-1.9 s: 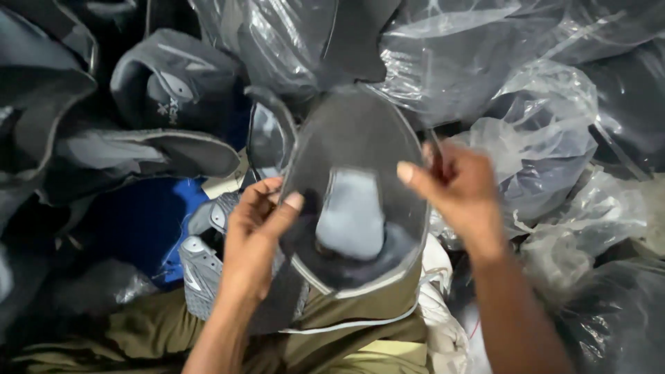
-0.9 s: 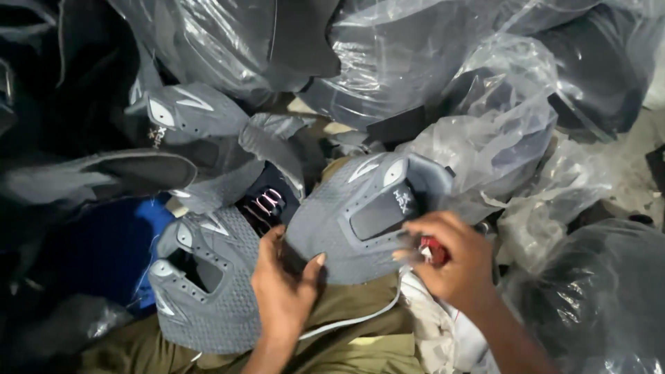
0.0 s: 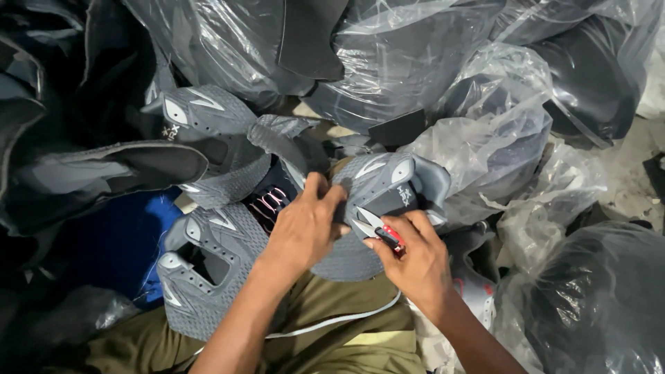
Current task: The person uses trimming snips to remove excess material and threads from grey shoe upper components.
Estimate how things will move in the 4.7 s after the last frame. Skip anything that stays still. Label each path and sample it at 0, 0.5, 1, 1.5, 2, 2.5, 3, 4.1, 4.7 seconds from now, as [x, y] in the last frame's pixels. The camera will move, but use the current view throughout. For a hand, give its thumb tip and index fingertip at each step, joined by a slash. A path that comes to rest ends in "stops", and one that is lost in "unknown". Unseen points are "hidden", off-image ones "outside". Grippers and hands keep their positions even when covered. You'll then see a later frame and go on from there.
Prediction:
grey shoe upper: [374, 212] [374, 212] [366, 212] [358, 214] [364, 207] [358, 210] [358, 210] [369, 207] [362, 208]
red-handled trimming snips: [381, 230] [378, 228] [373, 232] [375, 240] [369, 227] [379, 229] [395, 249] [394, 251] [390, 258]
left hand: [344, 229]/[339, 196] [338, 213]/[334, 208] [332, 217]/[332, 211] [330, 215]/[326, 210] [327, 220]/[331, 210] [279, 203]/[286, 189] [311, 231]/[320, 213] [367, 239]/[367, 228] [359, 252]/[361, 233]
right hand: [368, 241]/[384, 219] [368, 240]/[381, 219] [365, 243]/[379, 222] [365, 250]/[376, 226] [362, 238]/[375, 217] [370, 237]/[377, 216] [386, 261]/[401, 239] [383, 253]/[389, 241] [380, 261]/[385, 246]

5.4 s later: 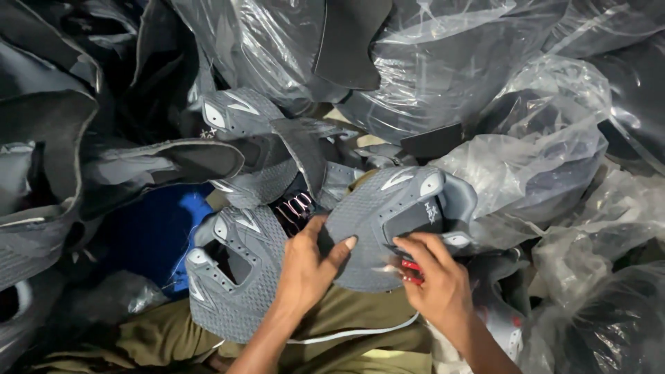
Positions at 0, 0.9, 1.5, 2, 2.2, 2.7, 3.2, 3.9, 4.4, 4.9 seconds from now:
grey shoe upper: [393, 226] [358, 242] [341, 255] [342, 255] [346, 253] [330, 257] [325, 257] [318, 254] [302, 259] [302, 260]
red-handled trimming snips: [407, 270] [388, 254] [376, 235] [384, 236] [399, 245] [377, 245] [373, 244] [438, 206] [345, 244] [346, 245]
left hand: [350, 240]/[335, 222] [349, 250]/[349, 230] [314, 241]/[320, 216] [321, 245]/[322, 222] [329, 253]/[334, 233] [306, 252]/[309, 226] [309, 252]/[311, 227] [293, 254]/[291, 225] [279, 259]/[276, 228] [288, 263]/[284, 231]
right hand: [405, 271]/[401, 237] [373, 246]/[387, 241] [364, 252]/[382, 222] [372, 250]/[390, 232] [395, 254]/[410, 237] [370, 262]/[391, 233] [360, 260]/[380, 233] [430, 228]/[445, 216] [339, 262]/[357, 234] [337, 263]/[353, 236]

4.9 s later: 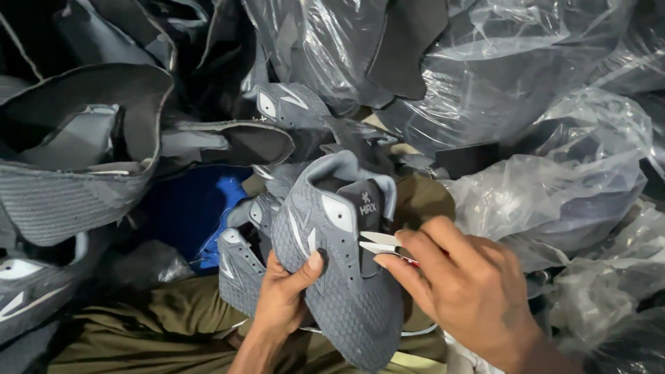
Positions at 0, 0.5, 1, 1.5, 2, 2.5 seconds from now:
grey shoe upper: [339, 258] [315, 249] [340, 253] [364, 251] [351, 213] [359, 256]
red-handled trimming snips: [393, 247] [462, 223] [433, 210] [442, 210] [452, 210] [424, 210]
left hand: [320, 259]/[316, 227] [274, 251]/[275, 223] [300, 259]/[299, 218] [268, 236]/[305, 195] [295, 239]/[290, 217] [322, 266]/[320, 250]
right hand: [381, 265]/[401, 240] [443, 240]/[469, 228] [409, 234]/[405, 212] [451, 291]/[447, 272] [433, 215]/[431, 190] [398, 218]/[404, 219]

